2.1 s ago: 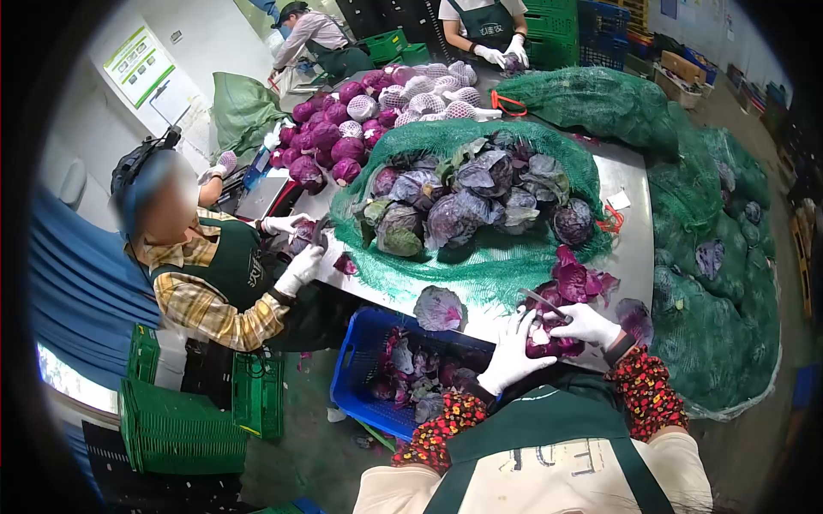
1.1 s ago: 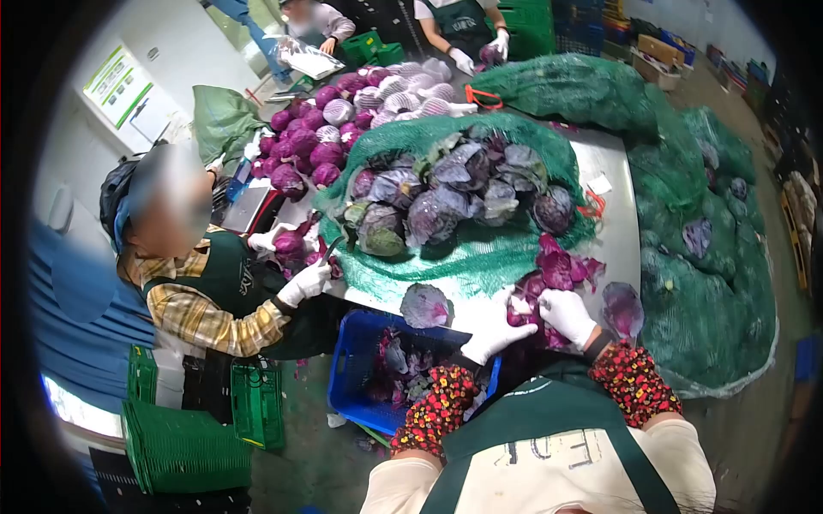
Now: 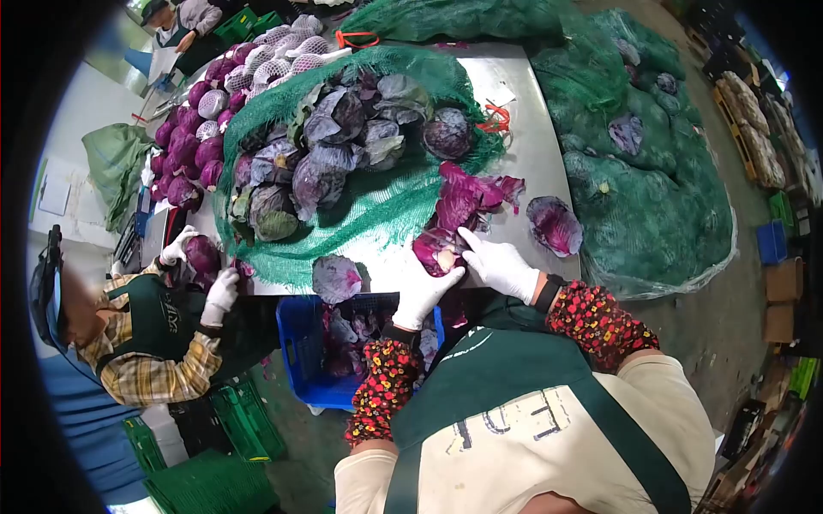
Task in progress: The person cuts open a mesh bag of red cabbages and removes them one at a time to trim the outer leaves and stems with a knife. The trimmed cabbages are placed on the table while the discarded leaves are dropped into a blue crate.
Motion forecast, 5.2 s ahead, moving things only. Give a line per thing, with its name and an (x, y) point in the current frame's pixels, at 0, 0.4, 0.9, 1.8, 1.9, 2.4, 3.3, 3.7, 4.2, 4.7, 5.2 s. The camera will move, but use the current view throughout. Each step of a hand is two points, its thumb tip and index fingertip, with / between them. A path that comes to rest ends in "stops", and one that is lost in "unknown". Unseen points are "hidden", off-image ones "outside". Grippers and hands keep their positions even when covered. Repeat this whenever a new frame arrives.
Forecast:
curved knife: hidden hidden (465, 205) (443, 233) (450, 218) (485, 195) (459, 203) (443, 210) (424, 219) (410, 213) (447, 209)
red cabbage: (438, 252) (437, 243) (434, 269) (448, 252) (451, 253) (420, 278) (404, 264) (417, 256) (418, 256) (424, 252) (397, 268)
left hand: (459, 273)/(413, 235) (465, 255)/(429, 233) (445, 293)/(406, 261) (459, 279)/(421, 232) (458, 284)/(421, 235) (434, 303)/(386, 266) (420, 285)/(377, 249) (433, 276)/(396, 231) (432, 276)/(394, 231) (436, 273)/(401, 228) (410, 281)/(370, 251)
right hand: (466, 257)/(464, 227) (458, 239)/(454, 225) (481, 219)/(485, 205) (457, 243)/(445, 229) (466, 226)/(457, 218) (494, 216)/(498, 197) (469, 234)/(473, 217) (424, 260)/(436, 239) (432, 247)/(440, 239) (437, 234)/(438, 228) (462, 224)/(462, 218)

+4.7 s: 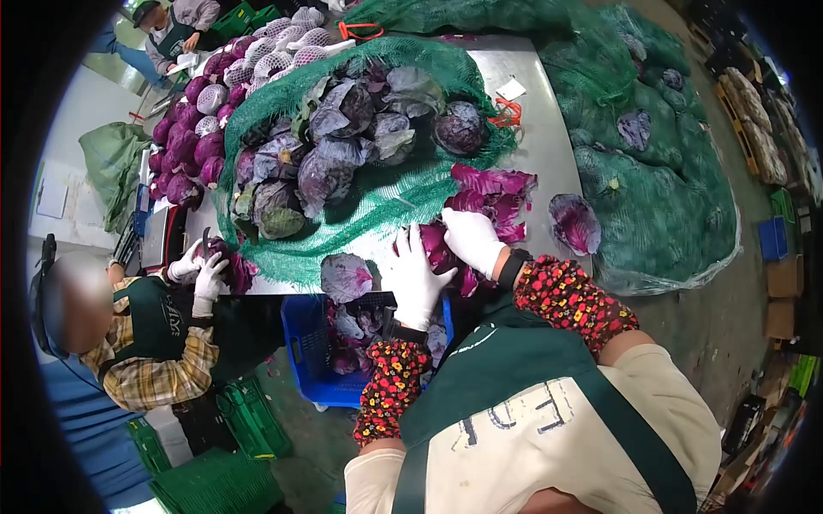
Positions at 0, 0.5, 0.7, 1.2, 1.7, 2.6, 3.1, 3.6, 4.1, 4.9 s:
curved knife: (422, 209) (458, 204) (453, 200) (436, 188) (348, 228) hidden hidden (356, 344) hidden hidden
red cabbage: (433, 248) (406, 264) (402, 263) (377, 276) (388, 287) (248, 214) (223, 180) (210, 185) (210, 185) hidden
bunch of purple leaves: (492, 198) (492, 198) (492, 198) (492, 198) (492, 198) (462, 227) (410, 274) (363, 335) stops
left hand: (449, 270)/(413, 225) (424, 280)/(381, 248) (418, 276)/(371, 247) (341, 307)/(350, 263) (412, 292)/(395, 259) (210, 227)/(219, 208) (196, 171)/(211, 177) (323, 144)/(317, 125) (444, 318)/(439, 298) (399, 299)/(396, 290)
right hand: (450, 231)/(450, 224) (474, 220)/(474, 214) (453, 225)/(462, 208) (448, 226)/(451, 223) (381, 276)/(373, 262) (492, 222)/(481, 187) (416, 273)/(407, 248) (383, 325)/(364, 316) (438, 283)/(427, 263) (469, 225)/(454, 211)

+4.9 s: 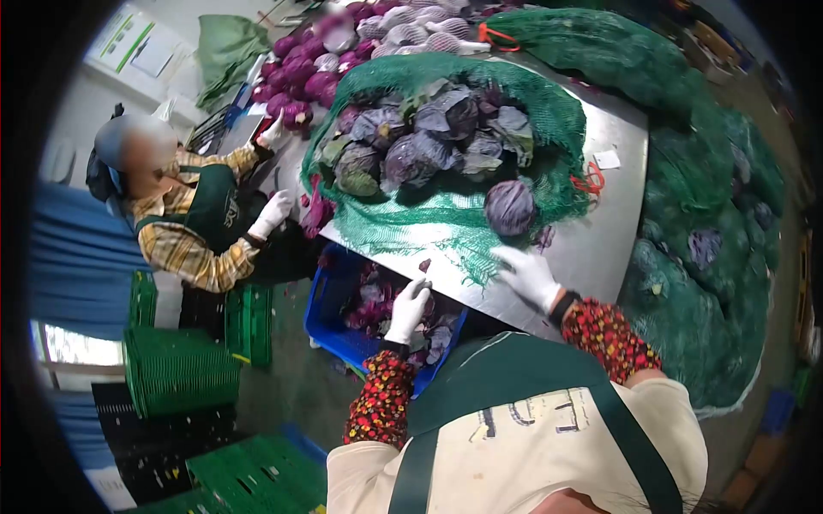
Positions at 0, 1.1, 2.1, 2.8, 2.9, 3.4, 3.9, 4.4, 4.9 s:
curved knife: hidden hidden (513, 240) (499, 234) (497, 233) (486, 228) (503, 226) (499, 210) (510, 213)
red cabbage: (511, 208) (488, 256) (507, 242) (493, 257) (489, 259) (505, 243) (500, 244) (502, 244) (493, 259)
cabbage stem piece: hidden (468, 241) (502, 226) (541, 184) stops
left hand: (423, 291)/(425, 282) (470, 259)/(448, 235) (513, 254)/(487, 218) (500, 278)/(474, 228) (496, 269)/(466, 232) (510, 250)/(488, 216) (507, 257)/(483, 227) (517, 240)/(490, 225) (495, 271)/(466, 242)
right hand: (507, 262)/(501, 244) (599, 208)/(602, 195) (536, 246)/(536, 242) (544, 238)/(546, 234) (538, 239)/(541, 232) (511, 236)/(506, 213) (518, 241)/(517, 225) (517, 230)/(515, 226) (517, 228)/(526, 214)

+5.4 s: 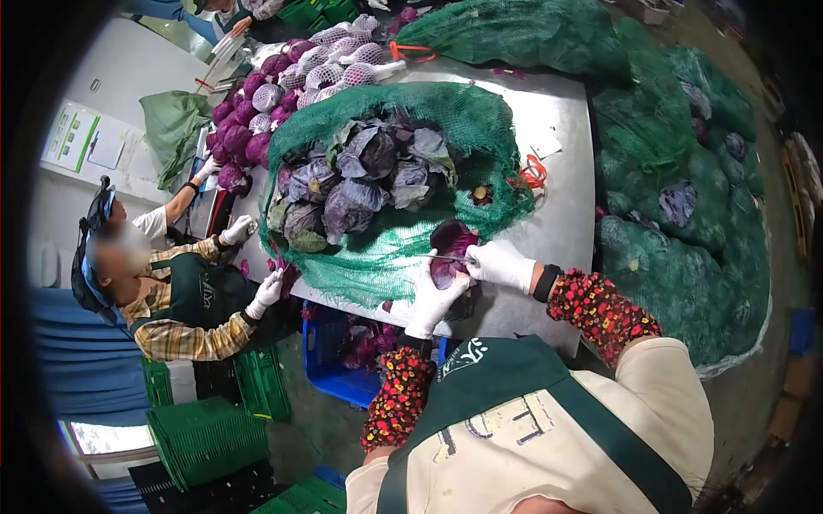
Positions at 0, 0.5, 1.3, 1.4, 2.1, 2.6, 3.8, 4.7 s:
curved knife: (447, 258) (445, 225) (470, 229) (451, 242) (447, 250) (449, 226) (468, 253) (466, 246)
red cabbage: (453, 272) (451, 269) (429, 289) (431, 288) (439, 286) (441, 290) (469, 274) (462, 272)
left hand: (465, 281)/(440, 253) (459, 286)/(434, 250) (436, 304)/(403, 270) (445, 303)/(401, 266) (453, 305)/(416, 264) (458, 311)/(418, 277) (486, 289)/(448, 253) (476, 297)/(443, 253)
right hand: (467, 269)/(470, 257) (468, 241)/(475, 240) (484, 249)/(492, 239) (466, 258)/(473, 236) (449, 266)/(454, 252) (462, 241)/(472, 236) (486, 274)/(485, 258) (475, 276)/(486, 260)

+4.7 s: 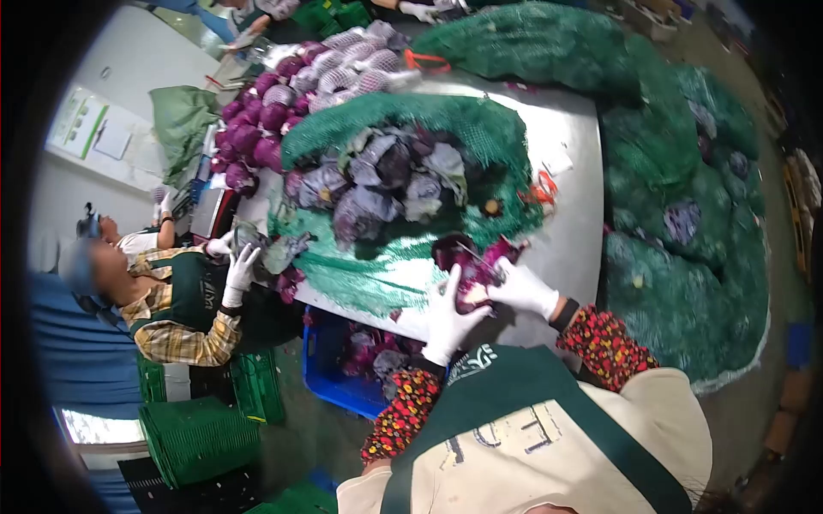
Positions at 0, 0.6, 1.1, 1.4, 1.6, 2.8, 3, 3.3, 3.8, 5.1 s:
curved knife: (478, 260) (478, 262) hidden hidden hidden (482, 261) (469, 266) (469, 258) (468, 246) (514, 220)
red cabbage: (473, 285) (477, 288) (473, 286) (473, 284) (473, 284) (468, 288) (474, 294) (480, 294) (477, 300) (388, 299)
left hand: (486, 310)/(456, 266) (492, 308)/(462, 266) (486, 306)/(451, 267) (485, 304)/(451, 266) (485, 304)/(450, 265) (474, 301)/(438, 268) (483, 317)/(453, 271) (486, 323)/(466, 273) (472, 326)/(455, 271) (374, 332)/(370, 284)
right hand: (487, 289)/(497, 273) (498, 287)/(503, 277) (486, 285)/(493, 272) (490, 281)/(493, 267) (492, 281)/(494, 270) (498, 277)/(500, 265) (483, 295)/(488, 269) (485, 296)/(492, 273) (493, 266)/(498, 263) (521, 252)/(525, 238)

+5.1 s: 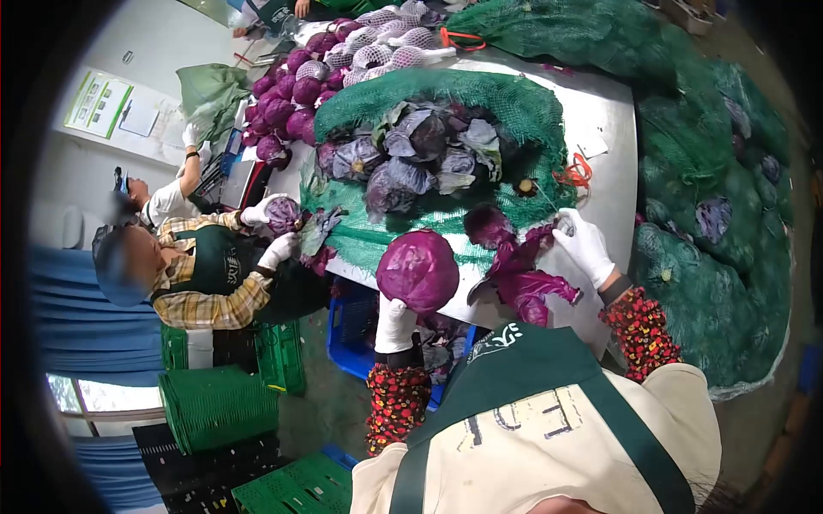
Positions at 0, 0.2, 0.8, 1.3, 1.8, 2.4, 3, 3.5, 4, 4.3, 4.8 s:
curved knife: (548, 200) (537, 203) (491, 215) (490, 232) (495, 232) (511, 229) (515, 227) (503, 213) (511, 218) (510, 219) (556, 223)
red cabbage: (418, 271) (443, 265) (463, 294) (466, 295) (471, 304) (408, 278) (384, 255) (342, 176) (314, 95) (298, 63) (298, 63)
left hand: (402, 303)/(400, 256) (446, 303)/(409, 234) (435, 309)/(450, 253) (426, 284)/(455, 265) (430, 290)/(457, 260) (402, 279)/(429, 253) (388, 261)/(416, 234) (371, 210)/(391, 180) (314, 126)/(329, 111) (347, 112)/(364, 102) (514, 294)/(516, 252)
right hand: (553, 233)/(559, 219) (529, 240)/(529, 228) (499, 265)/(492, 256) (503, 273)/(503, 267) (509, 279)/(505, 270) (526, 271)/(510, 246) (526, 258)/(516, 243) (508, 239)/(503, 231) (513, 242)/(512, 237) (512, 241)/(510, 237) (558, 238)/(560, 216)

